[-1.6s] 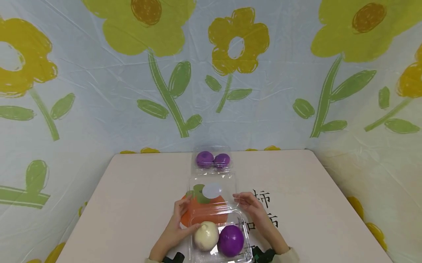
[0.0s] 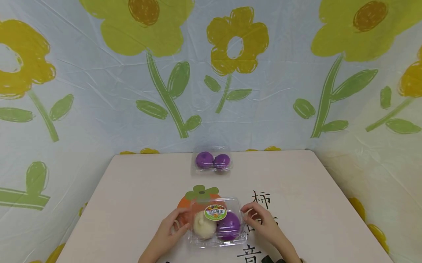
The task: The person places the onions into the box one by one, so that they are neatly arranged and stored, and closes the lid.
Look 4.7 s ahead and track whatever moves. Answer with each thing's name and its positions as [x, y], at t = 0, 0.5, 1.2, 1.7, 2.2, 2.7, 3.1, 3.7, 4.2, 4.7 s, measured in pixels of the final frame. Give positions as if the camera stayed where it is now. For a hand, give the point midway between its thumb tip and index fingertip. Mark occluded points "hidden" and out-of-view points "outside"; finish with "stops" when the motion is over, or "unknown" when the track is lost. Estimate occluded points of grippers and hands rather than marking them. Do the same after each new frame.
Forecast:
clear plastic box with a white and a purple onion: [217, 223] [216, 223] [217, 223] [216, 222] [217, 222] [216, 222] [216, 222] [216, 222] [215, 215] [215, 202]
left hand: [191, 219] [191, 244] [196, 249] [195, 247] [195, 248] [195, 246] [184, 224] [195, 225] [195, 217] [196, 203]
right hand: [244, 215] [246, 232] [243, 245] [243, 246] [244, 245] [245, 244] [247, 217] [236, 223] [236, 216] [234, 203]

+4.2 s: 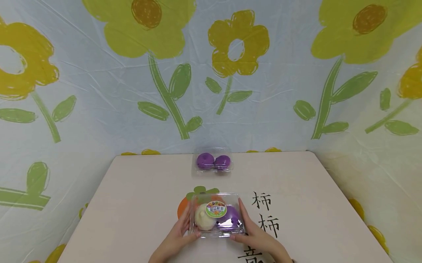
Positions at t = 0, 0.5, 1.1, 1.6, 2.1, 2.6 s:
clear plastic box with a white and a purple onion: [216, 216] [216, 202] [216, 192] [216, 190] stops
left hand: [196, 218] [197, 204] [197, 194] [198, 191] stops
right hand: [237, 217] [235, 204] [233, 192] stops

